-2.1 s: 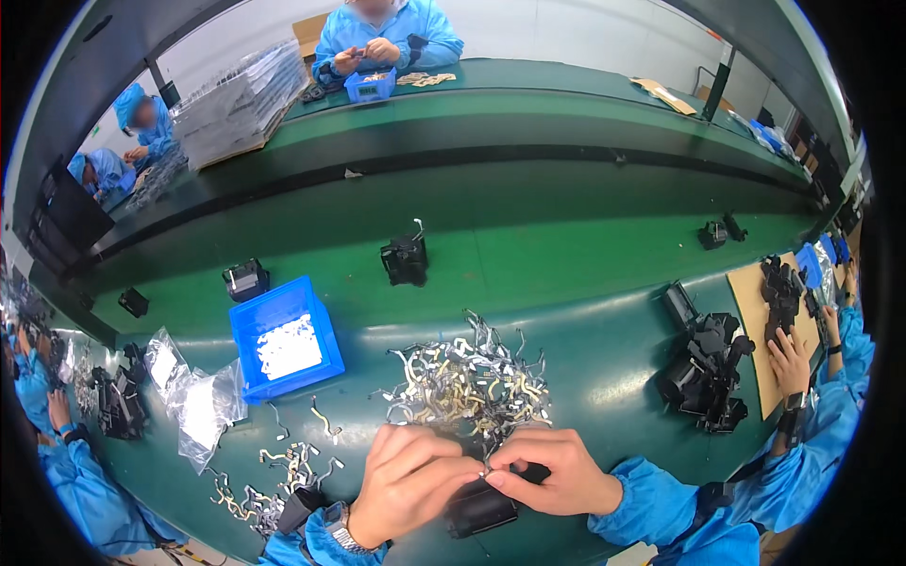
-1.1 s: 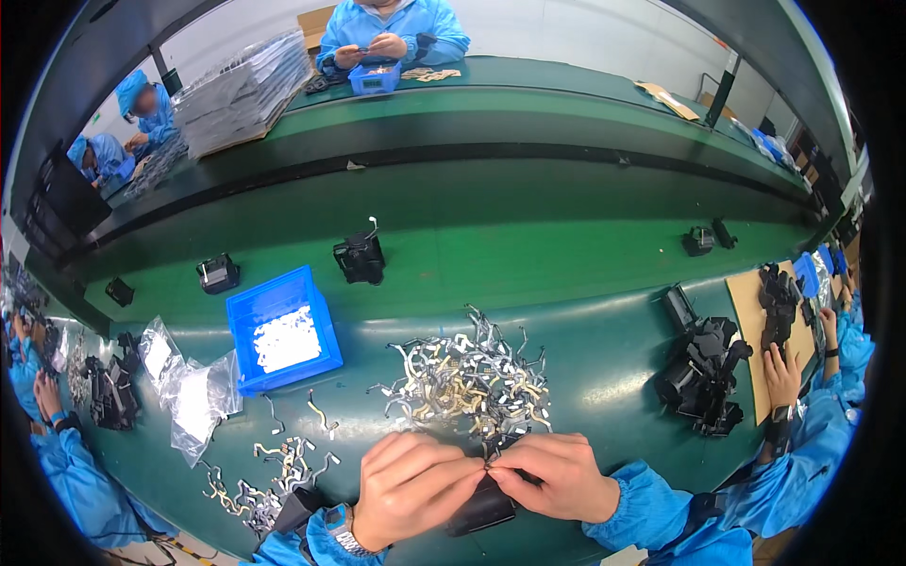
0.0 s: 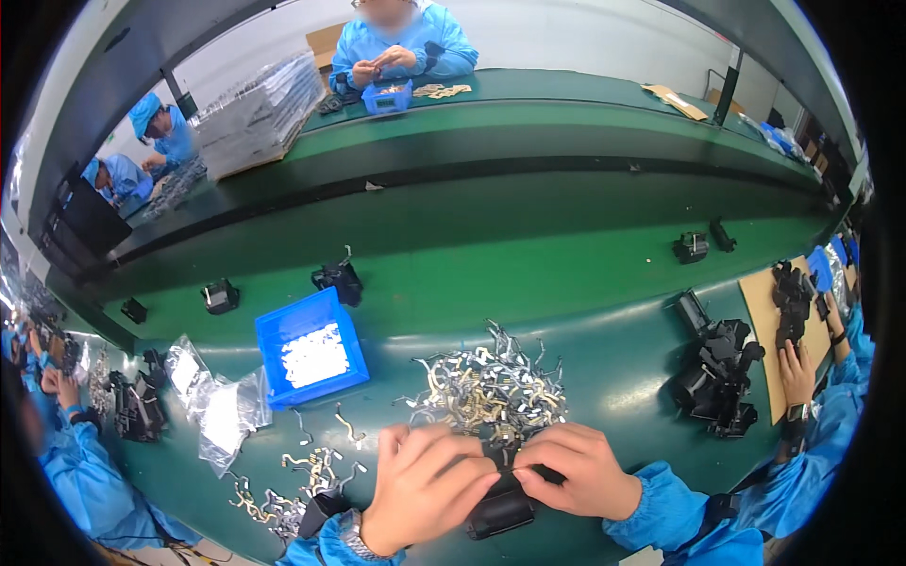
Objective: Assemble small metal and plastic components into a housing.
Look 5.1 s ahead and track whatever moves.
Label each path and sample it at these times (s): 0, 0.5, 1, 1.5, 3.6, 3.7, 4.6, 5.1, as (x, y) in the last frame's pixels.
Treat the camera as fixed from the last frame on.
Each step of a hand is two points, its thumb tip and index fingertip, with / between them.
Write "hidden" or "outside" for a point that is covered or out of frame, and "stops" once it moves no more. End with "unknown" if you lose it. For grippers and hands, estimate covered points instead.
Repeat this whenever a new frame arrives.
black plastic housing: (500, 511) (500, 511) (519, 503) (521, 501) (513, 495) (513, 495) (524, 491) (522, 491)
short wire with connector: (508, 464) (540, 478) (511, 529) (513, 529) (495, 521) (496, 520) (495, 502) (495, 502)
left hand: (491, 478)/(488, 469) (490, 524)/(493, 483) (495, 528)/(511, 479) (496, 524)/(506, 482) (487, 517)/(483, 509) (486, 515)/(482, 512) (482, 495)/(476, 496) (475, 487)/(469, 487)
right hand: (518, 472)/(519, 465) (551, 481)/(554, 472) (560, 532)/(545, 533) (558, 531)/(544, 530) (528, 527)/(510, 521) (528, 526)/(510, 519) (519, 518)/(525, 491) (525, 518)/(528, 492)

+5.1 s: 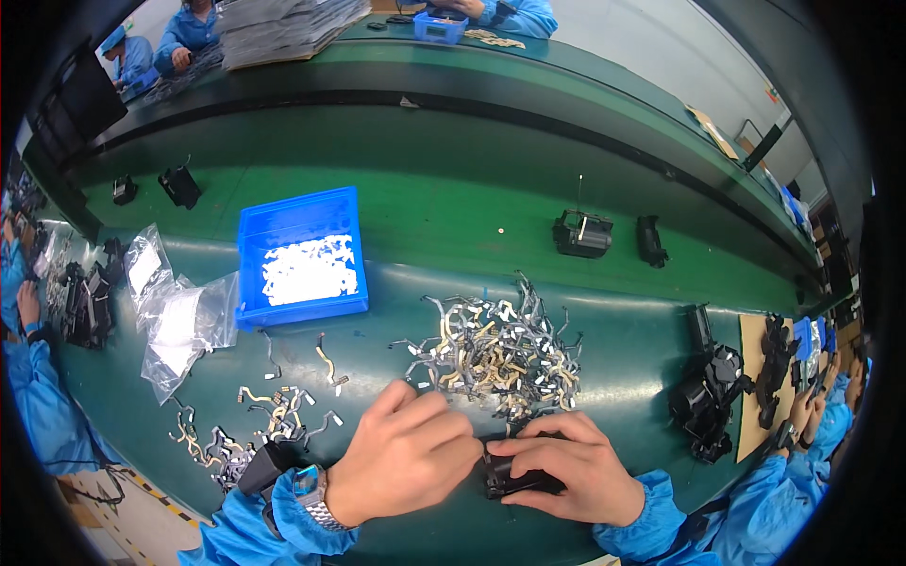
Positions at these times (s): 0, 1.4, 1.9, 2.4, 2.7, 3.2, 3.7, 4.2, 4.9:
black plastic housing: (515, 473) (518, 444) (515, 457) (659, 222) (636, 218) stops
black plastic housing: (651, 241) (651, 241) (651, 241) (651, 241) (651, 241) (571, 349) (525, 509) (531, 500) (531, 500)
short wire with connector: (490, 481) (503, 486) (502, 500) (653, 201) (650, 200) (643, 196) stops
left hand: (462, 459)/(458, 458) (495, 485)/(503, 469) (496, 481)/(505, 472) (496, 463)/(511, 442) (503, 459)/(508, 444) (469, 425)/(467, 420) (481, 422)/(479, 416) (446, 378)/(443, 393) (480, 407)/(482, 406)
right hand: (506, 502)/(520, 474) (514, 494)/(514, 492) (527, 493)/(531, 446) (624, 237)/(657, 206) (633, 216)/(673, 180) (551, 354)/(555, 328) (510, 474)/(521, 463) (538, 413)/(537, 409) (512, 427)/(512, 397)

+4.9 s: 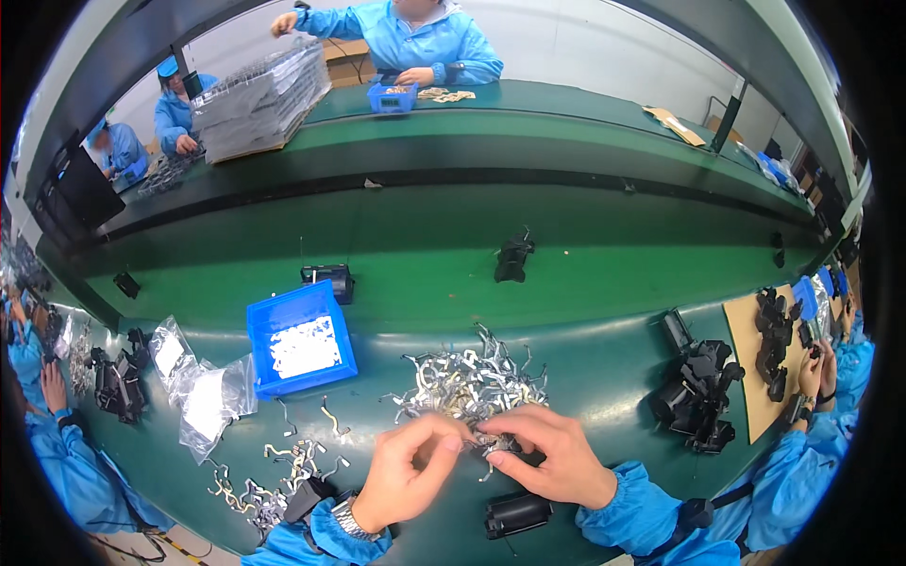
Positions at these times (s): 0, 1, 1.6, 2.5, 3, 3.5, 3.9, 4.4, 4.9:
short wire with connector: (474, 432) (500, 444) (511, 442) (500, 471) (519, 543) (518, 531) stops
left hand: (458, 440)/(462, 439) (478, 463)/(478, 456) (330, 379)/(332, 373) (483, 470)/(474, 447) (498, 540)/(529, 497) (496, 535)/(520, 493) (497, 534)/(517, 496) stops
right hand: (490, 454)/(486, 429) (489, 464)/(498, 454) (498, 461)/(502, 453) (512, 482)/(511, 468) (560, 536)/(541, 544) (549, 534)/(534, 537) (534, 547)/(521, 547) (532, 545)/(516, 543) (525, 539)/(510, 536)

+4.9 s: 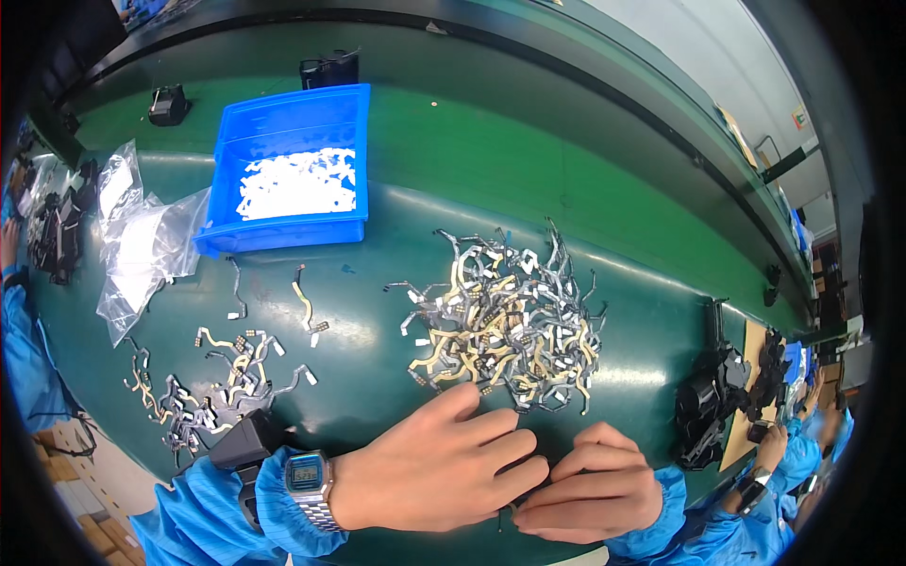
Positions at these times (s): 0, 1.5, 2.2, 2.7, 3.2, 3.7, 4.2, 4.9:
black plastic housing: (532, 490) (528, 462) (527, 471) (529, 464) (532, 460) (533, 458) (532, 457) (537, 451)
short wire with connector: (511, 511) (499, 477) (504, 482) stops
left hand: (493, 503)/(528, 465) (467, 466)/(454, 466) (469, 472)/(455, 469) (473, 465)/(463, 462) (468, 463)/(462, 461) (471, 461)/(461, 458) (471, 460)/(466, 457) (493, 482)/(507, 463)
right hand: (523, 524)/(512, 521) (509, 495)/(522, 475) (512, 495)/(527, 479) (515, 492)/(523, 477) (513, 492)/(520, 475) (517, 490)/(517, 481) (518, 487)/(521, 475) (512, 493)/(528, 468)

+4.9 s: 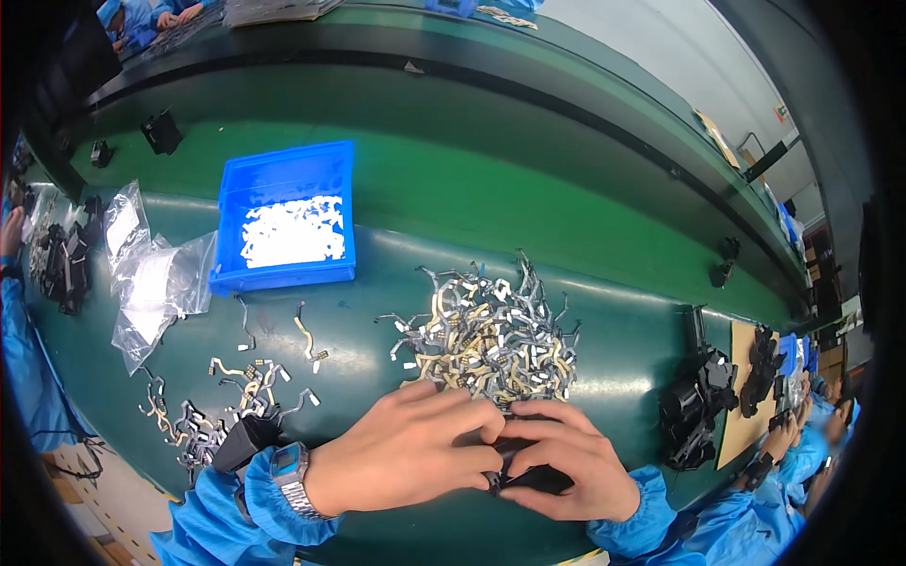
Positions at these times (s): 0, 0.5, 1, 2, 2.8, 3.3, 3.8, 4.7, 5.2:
left hand: (482, 484)/(493, 466) (485, 481)/(488, 469) (485, 484)/(487, 473) (473, 471)/(458, 472) (474, 476)/(463, 475) (473, 472)/(460, 475) (468, 460)/(462, 461) (481, 484)/(499, 470) (468, 486)/(503, 475)
right hand: (503, 496)/(514, 471) (506, 499)/(513, 484) (513, 499)/(506, 493) (507, 491)/(514, 482) (506, 495)/(511, 482) (501, 493)/(515, 482) (510, 492)/(502, 486) (504, 499)/(516, 481) (513, 504)/(505, 490)

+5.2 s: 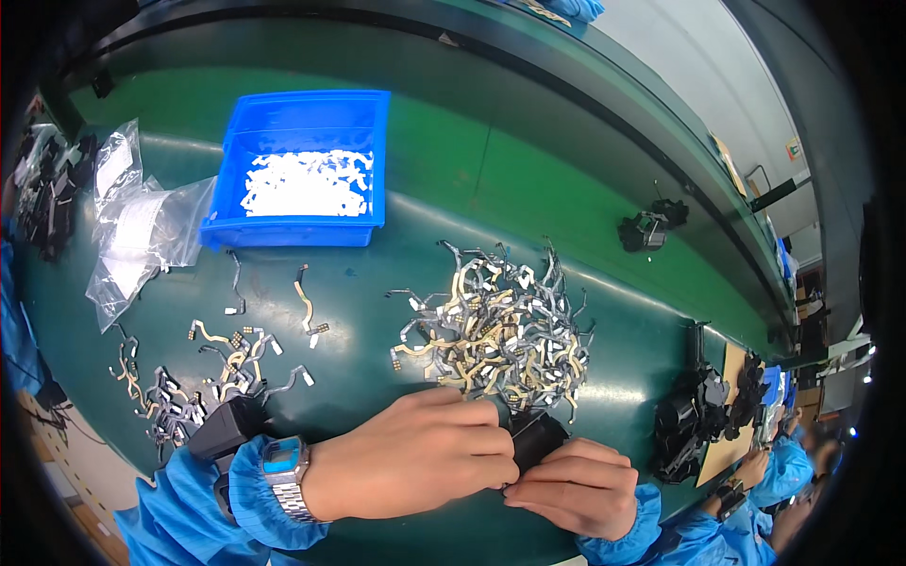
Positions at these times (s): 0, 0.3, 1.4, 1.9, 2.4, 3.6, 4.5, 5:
black plastic housing: (534, 441) (534, 441) (531, 439) (530, 441) (529, 441) (536, 414) stops
short wire with connector: hidden hidden (509, 488) (507, 490) (508, 490) (536, 464) (527, 456) (524, 454)
left hand: (467, 485)/(505, 476) (469, 484)/(504, 476) (485, 483)/(508, 475) (472, 485)/(511, 478) (471, 483)/(508, 477) (500, 466)/(511, 456) (480, 449)/(500, 441) (477, 453)/(496, 441)
right hand: (509, 506)/(505, 491) (521, 505)/(508, 495) (511, 498)/(523, 491) (508, 502)/(520, 490) (507, 501)/(520, 486) (533, 467)/(559, 458) (510, 470)/(553, 466) (507, 471)/(550, 468)

